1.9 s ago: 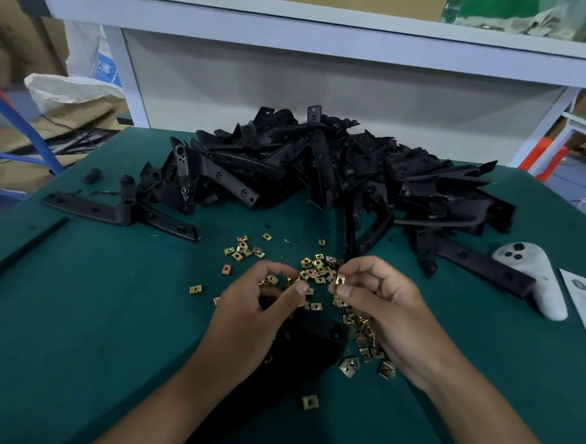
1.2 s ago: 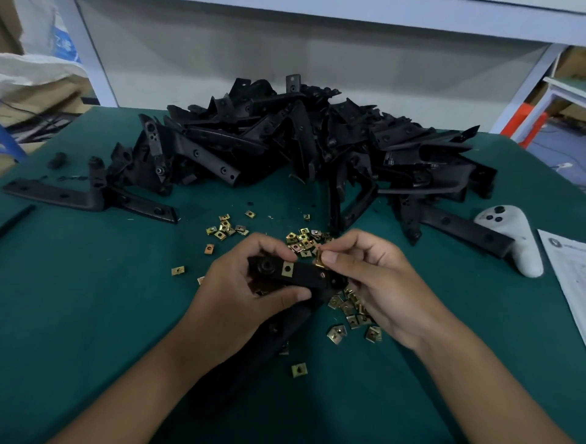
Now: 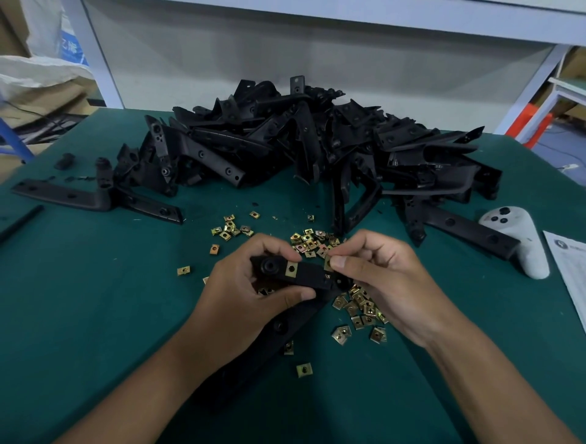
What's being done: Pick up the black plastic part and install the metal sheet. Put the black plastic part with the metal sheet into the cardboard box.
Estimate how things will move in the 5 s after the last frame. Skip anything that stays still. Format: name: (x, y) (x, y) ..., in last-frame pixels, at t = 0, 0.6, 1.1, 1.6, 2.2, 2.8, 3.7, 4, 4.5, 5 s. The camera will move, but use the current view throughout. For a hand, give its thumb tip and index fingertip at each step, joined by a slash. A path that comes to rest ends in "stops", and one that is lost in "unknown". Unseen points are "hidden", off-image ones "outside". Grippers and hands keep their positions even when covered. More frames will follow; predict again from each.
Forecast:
black plastic T-shaped part: (281, 322) (278, 320) (287, 308) (414, 266) hidden hidden hidden hidden hidden hidden
brass metal clip: (329, 264) (325, 265) (321, 256) (516, 238) hidden hidden hidden hidden hidden hidden
black plastic T-shaped part: (339, 198) (339, 198) (339, 198) (339, 198) (339, 198) (339, 198) (370, 203) (293, 245) (296, 276) (307, 310)
left hand: (317, 291)/(299, 258) (312, 285)/(292, 253) (305, 277)/(285, 235) (345, 299)/(328, 279) outside (415, 305)/(401, 325) (258, 237)/(264, 265) (265, 239)/(250, 208) (292, 251)/(285, 230) (311, 274)/(320, 254)
right hand: (331, 263)/(329, 257) (343, 243)/(325, 253) (317, 275)/(320, 241) (517, 256)/(546, 219) unknown

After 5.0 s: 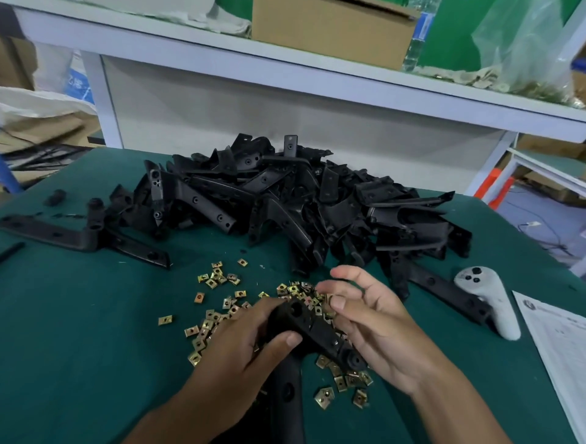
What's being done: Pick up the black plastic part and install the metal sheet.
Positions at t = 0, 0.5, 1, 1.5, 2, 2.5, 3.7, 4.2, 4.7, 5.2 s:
black plastic T-shaped part: (290, 371) (288, 376) (288, 375) (289, 374) (292, 375) (288, 379) (290, 358) (257, 348) (260, 354) (267, 360)
brass metal clip: (328, 299) (318, 306) (315, 304) (316, 305) (313, 310) (314, 317) (289, 297) (258, 282) (266, 289) (275, 296)
brass metal clip: hidden hidden hidden hidden hidden hidden hidden (313, 305) (325, 289) (308, 305)
left hand: (297, 334)/(306, 314) (300, 342)/(307, 306) (299, 341)/(305, 311) (300, 341)/(304, 316) (304, 339)/(304, 335) (301, 340)/(291, 337) (284, 314)/(293, 302) (285, 316)/(275, 295) (295, 329)/(280, 313) (301, 332)/(290, 315)
right hand: (328, 303)/(325, 275) (321, 308)/(324, 281) (318, 307)/(321, 280) (321, 300)/(322, 277) (312, 306)/(324, 290) (317, 310)/(345, 308) (347, 273)/(335, 268) (314, 310)/(313, 305) (331, 290)/(321, 282) (316, 303)/(305, 299)

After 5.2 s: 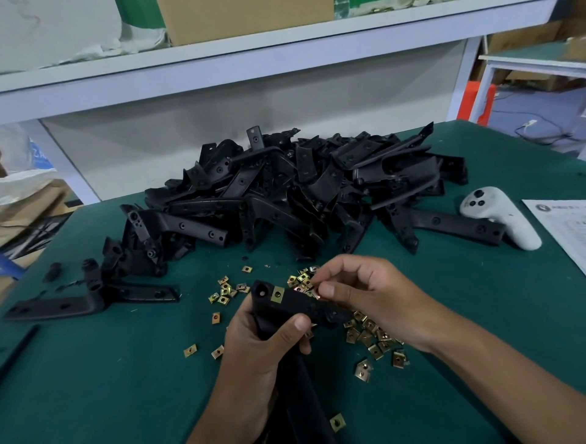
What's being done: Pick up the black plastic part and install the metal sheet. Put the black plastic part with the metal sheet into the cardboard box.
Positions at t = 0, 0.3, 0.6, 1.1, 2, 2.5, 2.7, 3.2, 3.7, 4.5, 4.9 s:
black plastic T-shaped part: (291, 357) (292, 358) (292, 359) (290, 363) (312, 352) outside hidden hidden hidden hidden hidden
brass metal clip: (277, 294) (278, 295) (278, 295) (279, 296) (274, 290) outside outside hidden hidden hidden hidden
brass metal clip: (314, 290) (314, 293) (315, 294) (317, 301) (313, 287) outside hidden hidden hidden hidden hidden
black plastic T-shaped part: (277, 214) (277, 214) (277, 214) (277, 214) (277, 214) (277, 214) (277, 214) (277, 214) (277, 214) (259, 244) (232, 325)
left hand: (313, 320)/(299, 307) (314, 322)/(301, 307) (313, 321)/(299, 306) (313, 324)/(301, 311) (292, 305)/(294, 286) outside unknown
right hand: (320, 286)/(309, 286) (318, 287)/(307, 286) (320, 287)/(307, 283) (321, 297)/(306, 283) (316, 298)/(316, 278) outside unknown

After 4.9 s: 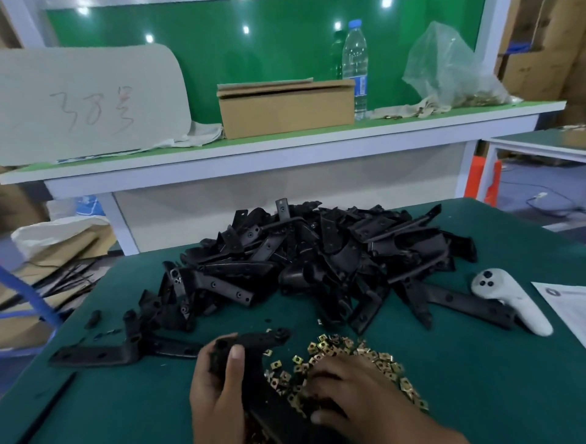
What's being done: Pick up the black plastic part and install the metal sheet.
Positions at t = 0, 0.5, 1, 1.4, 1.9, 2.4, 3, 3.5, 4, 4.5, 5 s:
black plastic T-shaped part: (259, 389) (289, 389) (317, 420) (320, 436) (323, 439) (323, 439) (326, 438) (322, 427) (321, 429) (313, 427) (311, 429)
brass metal clip: hidden hidden (334, 337) (329, 353) (327, 367) (326, 368) (321, 380) (309, 370) (306, 374) (303, 369) (304, 370)
brass metal clip: hidden hidden hidden hidden hidden hidden hidden hidden (349, 346) (339, 345) (336, 358)
left hand: (234, 344)/(239, 339) (291, 354)/(285, 350) (320, 389)/(311, 367) (324, 388)/(319, 364) (325, 391)/(315, 355) (324, 390)/(316, 355) (328, 398)/(313, 374) (309, 382)/(311, 370) (314, 397)/(312, 368) (311, 387)/(309, 360) (312, 388)/(309, 361)
right hand: (305, 415)/(292, 381) (330, 357)/(325, 348) (336, 344)/(325, 338) (334, 356)/(324, 346) (330, 364)/(320, 359) (329, 363)/(319, 361) (334, 351)/(314, 362) (347, 372)/(328, 347) (338, 351)/(329, 354) (343, 351)/(327, 338) (338, 361)/(330, 353)

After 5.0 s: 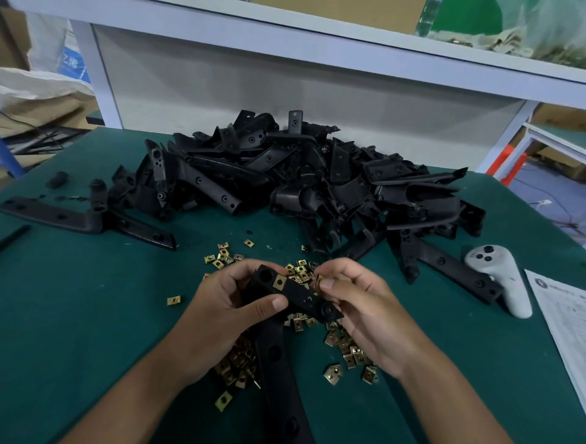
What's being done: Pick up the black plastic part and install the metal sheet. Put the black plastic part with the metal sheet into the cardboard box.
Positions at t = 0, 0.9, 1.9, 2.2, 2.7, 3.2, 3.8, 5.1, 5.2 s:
black plastic T-shaped part: (273, 338) (274, 338) (280, 333) (282, 335) (281, 340) (283, 341) outside hidden hidden
brass metal clip: (279, 282) (277, 280) (270, 272) (272, 274) (274, 276) (275, 277) (460, 382) hidden hidden
brass metal clip: (317, 281) (311, 282) (305, 270) (306, 272) (308, 278) (308, 288) (529, 419) hidden hidden
left hand: (283, 302)/(287, 275) (283, 300)/(285, 272) (276, 291)/(273, 266) (277, 296)/(274, 270) (280, 294)/(278, 270) (280, 297)/(279, 272) (477, 415)/(480, 375) (191, 318)/(179, 294) (215, 330)/(193, 286)
right hand: (317, 284)/(312, 274) (315, 281)/(308, 280) (304, 299)/(304, 261) (329, 267)/(305, 260) (302, 303)/(304, 270) (302, 300)/(304, 277) (508, 426)/(520, 385) (430, 384)/(419, 311) (332, 365)/(367, 287)

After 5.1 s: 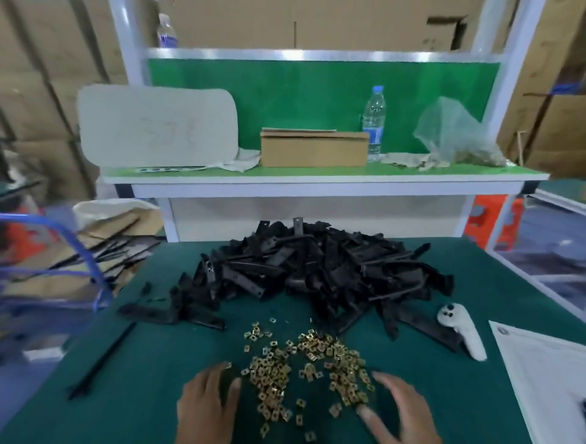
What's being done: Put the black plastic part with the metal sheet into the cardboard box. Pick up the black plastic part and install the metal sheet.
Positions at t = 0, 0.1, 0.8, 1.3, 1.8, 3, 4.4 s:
black plastic T-shaped part: hidden hidden hidden hidden (340, 278) (346, 284) (371, 328)
left hand: (241, 375)/(231, 361) (257, 379)/(239, 355) (243, 401)/(243, 382) (252, 339)/(253, 350) (242, 347)/(245, 349) (249, 346)/(249, 350) (250, 342)/(254, 350)
right hand: (377, 397)/(380, 356) (324, 393)/(351, 345) (319, 391)/(313, 370) (310, 337)/(304, 317) (360, 332)/(354, 332) (326, 282)/(330, 274) (370, 260)/(360, 260)

